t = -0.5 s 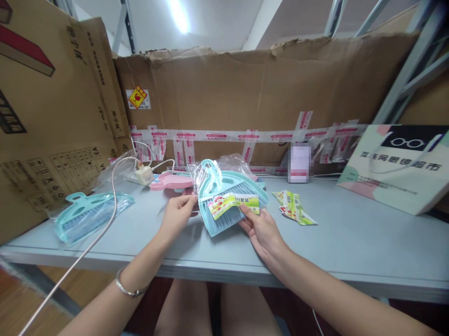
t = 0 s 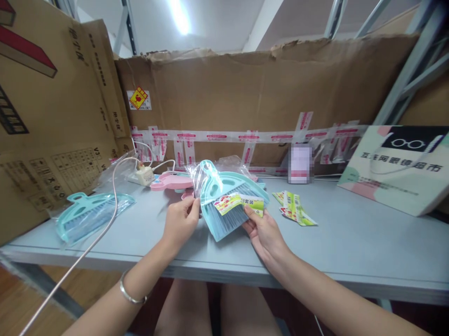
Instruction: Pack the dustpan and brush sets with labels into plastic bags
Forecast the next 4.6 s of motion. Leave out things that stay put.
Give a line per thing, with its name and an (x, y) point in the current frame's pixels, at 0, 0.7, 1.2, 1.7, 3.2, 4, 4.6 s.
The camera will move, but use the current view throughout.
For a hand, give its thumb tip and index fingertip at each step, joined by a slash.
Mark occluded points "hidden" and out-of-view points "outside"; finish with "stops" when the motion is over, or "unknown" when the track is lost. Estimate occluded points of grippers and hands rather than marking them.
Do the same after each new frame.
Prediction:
teal dustpan and brush set with label: (229, 201) (231, 202) (230, 207) (231, 200) (222, 201) (231, 204) (235, 225)
clear plastic bag: (217, 178) (218, 180) (208, 177) (220, 181) (222, 192) (231, 209) (234, 231)
left hand: (200, 200)/(200, 215) (200, 200)/(199, 214) (191, 171)/(189, 177) (207, 189)/(208, 191) (209, 203)/(208, 197) (213, 211)/(199, 202) (203, 254)/(210, 223)
right hand: (243, 204)/(250, 200) (246, 206)/(252, 201) (246, 207)/(253, 203) (246, 204)/(252, 200) (237, 201)/(238, 193) (251, 215)/(256, 216) (268, 246)/(287, 266)

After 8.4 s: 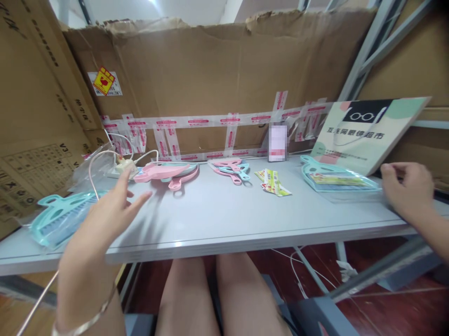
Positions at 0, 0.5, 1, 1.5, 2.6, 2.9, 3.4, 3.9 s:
pink dustpan: (163, 172) (143, 151) (200, 217) (220, 199) (218, 208) (218, 207) (209, 195) (207, 184)
pink brush with white bristles: (224, 165) (224, 165) (224, 165) (224, 165) (224, 166) (235, 151) (231, 150) (212, 178)
left hand: (149, 191)/(134, 171) (121, 157)/(107, 156) (157, 159)/(152, 149) (201, 174)/(203, 175) (201, 197)/(196, 195) (201, 197)/(196, 195) (195, 174)/(193, 176) (199, 160)/(199, 165)
right hand: (386, 163)/(382, 165) (402, 166)/(391, 168) (210, 171)/(202, 171) (232, 183)/(229, 181) (237, 175)/(232, 172) (259, 133)/(254, 133) (245, 115)/(250, 117) (209, 145)/(217, 147)

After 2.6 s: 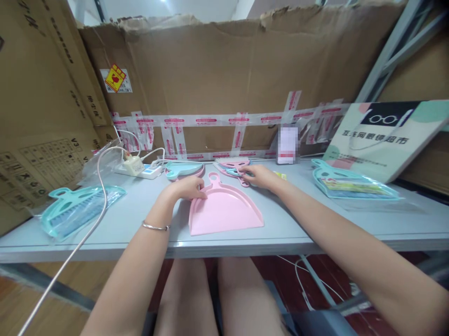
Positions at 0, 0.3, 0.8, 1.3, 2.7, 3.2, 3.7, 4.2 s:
pink dustpan: (223, 209) (223, 208) (215, 195) (213, 184) (218, 196) stops
pink brush with white bristles: (232, 166) (245, 151) (242, 149) (220, 178) (219, 189) (219, 190) (220, 195) (219, 192)
left hand: (206, 197)/(201, 195) (206, 196)/(201, 195) (201, 173)/(199, 175) (206, 159)/(206, 164) (216, 169)/(211, 178) (217, 171)/(216, 180) (219, 178)/(219, 176) (218, 173)/(212, 180)
right hand: (244, 176)/(238, 173) (270, 134)/(264, 133) (257, 113)/(262, 115) (217, 144)/(225, 146) (211, 161)/(215, 167) (210, 161)/(221, 168) (211, 162)/(217, 167) (213, 159)/(225, 168)

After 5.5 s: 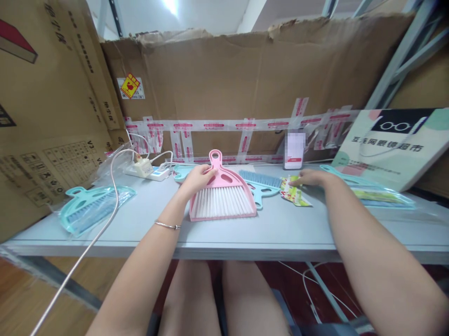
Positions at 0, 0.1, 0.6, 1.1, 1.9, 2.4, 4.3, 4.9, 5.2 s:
pink dustpan: (222, 194) (222, 194) (222, 193) (220, 191) (218, 187) (213, 185) (215, 185) (232, 176) (258, 182)
pink brush with white bristles: (221, 189) (221, 189) (221, 186) (219, 185) (217, 182) (212, 180) (218, 184) (232, 176) (258, 182)
green and yellow paper label: (293, 185) (294, 182) (221, 191) (220, 196) (220, 191) (215, 188) (225, 176) (243, 169) (275, 179)
clear plastic bag: hidden hidden hidden hidden (115, 169) (115, 169) hidden (168, 150) (202, 200)
left hand: (217, 170)/(209, 178) (217, 170)/(209, 178) (218, 172)/(213, 177) (220, 170)/(209, 177) (219, 186)/(213, 168) (210, 183)/(204, 164) unknown
right hand: (289, 183)/(299, 178) (295, 181)/(304, 178) (238, 188)/(237, 181) (232, 194)/(230, 188) (228, 188)/(230, 186) (233, 175)/(247, 169) (227, 173)/(224, 174) (241, 168)/(241, 165) (269, 177)/(271, 169)

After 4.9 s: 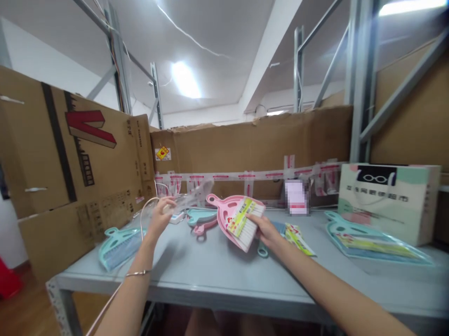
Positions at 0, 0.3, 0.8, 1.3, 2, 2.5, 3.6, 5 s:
pink dustpan: (237, 220) (260, 227) (273, 289) (265, 327) outside outside (249, 334) (250, 309)
pink brush with white bristles: (237, 220) (260, 227) (273, 287) (265, 322) (266, 334) (264, 333) (249, 331) (249, 304)
green and yellow paper label: (240, 217) (264, 224) (278, 281) (270, 317) (267, 332) (269, 334) (249, 335) (252, 305)
clear plastic bag: (188, 201) (211, 241) (217, 244) (232, 257) (243, 278) (246, 287) (235, 292) (241, 293)
left hand: (173, 206)/(175, 206) (181, 230)/(197, 225) (206, 241)/(209, 242) (212, 248)/(213, 251) (227, 323)/(238, 317) (214, 301)/(220, 312) outside/(221, 305) (211, 334)/(207, 297)
right hand: (244, 213)/(244, 210) (267, 223)/(270, 215) (285, 282)/(283, 272) (278, 313)/(274, 304) (275, 335)/(277, 318) outside/(281, 321) (287, 327)/(286, 314) outside/(274, 298)

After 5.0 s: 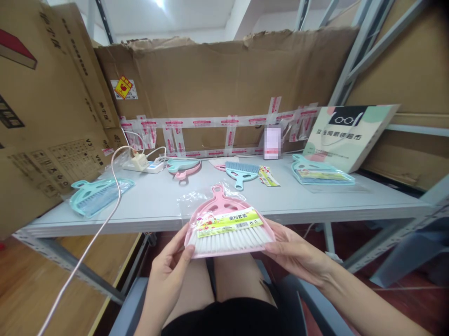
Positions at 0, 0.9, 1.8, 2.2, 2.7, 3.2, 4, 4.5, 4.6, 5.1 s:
pink dustpan: (227, 225) (221, 224) (218, 220) (218, 213) (220, 207) (217, 204) (215, 197) (210, 199) (210, 199) (209, 194)
pink brush with white bristles: (226, 222) (220, 221) (218, 218) (218, 209) (219, 204) (217, 201) (214, 196) (210, 196) (210, 196) (209, 191)
green and yellow paper label: (228, 222) (223, 221) (220, 218) (220, 206) (221, 201) (220, 201) (216, 196) (211, 199) stops
clear plastic bag: (219, 217) (215, 215) (215, 214) (218, 216) (220, 213) (217, 207) (215, 200) (211, 203) (210, 203) (210, 199)
left hand: (194, 246)/(189, 224) (193, 241)/(188, 217) (188, 238)/(185, 216) (188, 227)/(185, 217) (193, 236)/(196, 214) (192, 226)/(199, 217) (189, 202)/(192, 206) (193, 210)/(193, 212) (193, 209)/(191, 211) (183, 210)/(182, 215)
right hand: (264, 244)/(247, 215) (254, 232)/(256, 226) (256, 230)/(258, 218) (250, 223)/(258, 221) (249, 213)/(257, 212) (249, 228)/(243, 218) (245, 197)/(242, 200) (235, 206)/(234, 203) (236, 205)/(236, 198) (240, 210)/(240, 202)

